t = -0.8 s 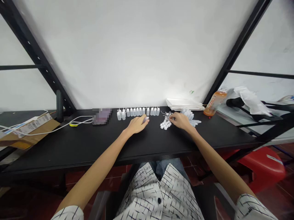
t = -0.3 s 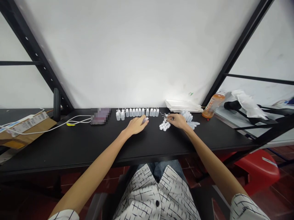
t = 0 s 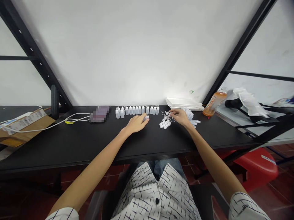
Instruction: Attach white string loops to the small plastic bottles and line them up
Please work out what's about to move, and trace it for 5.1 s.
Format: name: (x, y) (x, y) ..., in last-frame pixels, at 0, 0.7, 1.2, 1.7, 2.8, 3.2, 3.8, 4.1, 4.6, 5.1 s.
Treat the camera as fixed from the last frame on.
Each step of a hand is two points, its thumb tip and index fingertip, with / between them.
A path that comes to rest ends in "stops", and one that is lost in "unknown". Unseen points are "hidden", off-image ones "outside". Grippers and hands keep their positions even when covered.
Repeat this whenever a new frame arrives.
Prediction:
white string loop: (169, 114) (171, 110) (170, 110) (172, 108) (151, 117) (150, 118) stops
right hand: (170, 114)/(169, 112) (173, 112)/(172, 108) (172, 113)/(170, 108) (172, 109)/(172, 106) (154, 119)/(152, 118) (151, 120)/(150, 120) (149, 121)/(149, 120) (149, 119)/(149, 119) stops

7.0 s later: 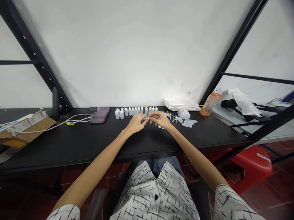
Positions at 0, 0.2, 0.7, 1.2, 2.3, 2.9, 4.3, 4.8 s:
left hand: (147, 120)/(149, 119) (147, 119)/(148, 118) (147, 118)/(149, 113) (146, 119)/(148, 117) (147, 118)/(149, 117) (145, 117)/(150, 116) (146, 117)/(147, 117) (143, 115)/(140, 121)
right hand: (148, 118)/(148, 117) (148, 118)/(148, 117) (149, 117)/(149, 115) (150, 118)/(146, 116) (148, 117)/(146, 116) (150, 117)/(149, 116) (153, 113)/(152, 110) (160, 119)/(160, 120)

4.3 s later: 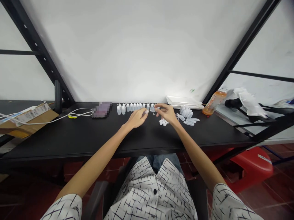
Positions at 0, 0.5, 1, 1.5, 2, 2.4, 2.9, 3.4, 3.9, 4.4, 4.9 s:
small translucent plastic bottle: (146, 112) (142, 114) (143, 115) (145, 119) (147, 119) (147, 119) (148, 119) (148, 118) (147, 117) (148, 119) (147, 116)
white needle-tip bottle cap: hidden hidden (160, 118) (151, 115) stops
left hand: (148, 113)/(148, 114) (145, 111)/(142, 117) (145, 111)/(143, 115) (149, 113)/(146, 115) (151, 112)/(147, 115) (151, 112)/(148, 116) (151, 113)/(148, 116) (150, 111)/(147, 115) stops
right hand: (155, 110)/(154, 107) (161, 117)/(162, 117) (160, 117)/(161, 118) (151, 110)/(153, 113) (151, 111)/(153, 113) (151, 111)/(153, 113) (152, 110)/(154, 113) (151, 111)/(153, 113) (149, 116)/(149, 116) (150, 113)/(156, 123) (149, 117)/(149, 116)

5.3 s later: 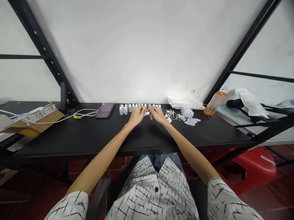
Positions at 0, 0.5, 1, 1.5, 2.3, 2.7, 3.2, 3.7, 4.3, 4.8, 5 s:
small translucent plastic bottle: (145, 114) (145, 115) (145, 117) (142, 119) (142, 118) (141, 117) (141, 117) (144, 118) (143, 118) (143, 119) (144, 121)
white needle-tip bottle cap: (148, 113) (147, 115) (146, 117) (145, 119) (144, 118) (143, 117) (144, 118) (145, 119) stops
left hand: (145, 108)/(145, 111) (145, 111)/(145, 114) (144, 112)/(145, 115) (141, 115)/(141, 117) (139, 114)/(142, 114) (138, 112)/(141, 113) (138, 112)/(140, 112) (141, 113)/(141, 114) (140, 113)/(142, 114) (140, 114)/(143, 115) (141, 116)/(142, 118)
right hand: (148, 106)/(147, 113) (145, 116)/(146, 115) (144, 116)/(147, 119) (144, 121)/(143, 120) (143, 114)/(147, 122) (143, 115)/(144, 120) (143, 116)/(143, 118) (144, 114)/(147, 122) (143, 114)/(146, 123) (142, 117)/(147, 124) (145, 116)/(147, 123)

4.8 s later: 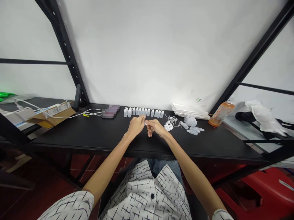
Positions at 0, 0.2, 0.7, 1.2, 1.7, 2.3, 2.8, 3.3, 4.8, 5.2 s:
white needle-tip bottle cap: (147, 124) (147, 125) (148, 123) (149, 122) hidden hidden hidden hidden (148, 118) (147, 117)
left hand: (142, 118)/(145, 119) (144, 119)/(144, 121) (144, 122)/(144, 123) (150, 118)/(148, 126) (151, 118)/(150, 122) (151, 117)/(149, 122) (150, 118)/(148, 123) (151, 118)/(149, 122) (151, 115)/(150, 121) (149, 114)/(150, 120)
right hand: (144, 121)/(148, 128) (147, 120)/(149, 127) (149, 121)/(146, 122) (152, 116)/(154, 116) (154, 115)/(153, 115) (153, 116)/(152, 116) (152, 117)/(152, 117) (149, 118)/(150, 119) (149, 116)/(149, 116) (150, 115)/(149, 115)

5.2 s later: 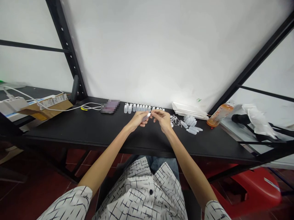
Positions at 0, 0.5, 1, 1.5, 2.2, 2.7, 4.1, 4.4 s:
small translucent plastic bottle: (146, 117) (143, 109) (133, 110) stops
white needle-tip bottle cap: (149, 114) (143, 105) (133, 106) stops
left hand: (151, 111)/(151, 118) (125, 113)/(125, 116) (123, 115)/(121, 119) (125, 115)/(122, 119) (150, 116)/(147, 118) (149, 117)/(146, 120) stops
right hand: (152, 113)/(151, 112) (143, 103)/(142, 104) (136, 105)/(134, 106) (148, 100)/(147, 100) (188, 113)/(187, 113) (191, 128)/(198, 128) (178, 123)/(178, 122) (173, 121)/(175, 121)

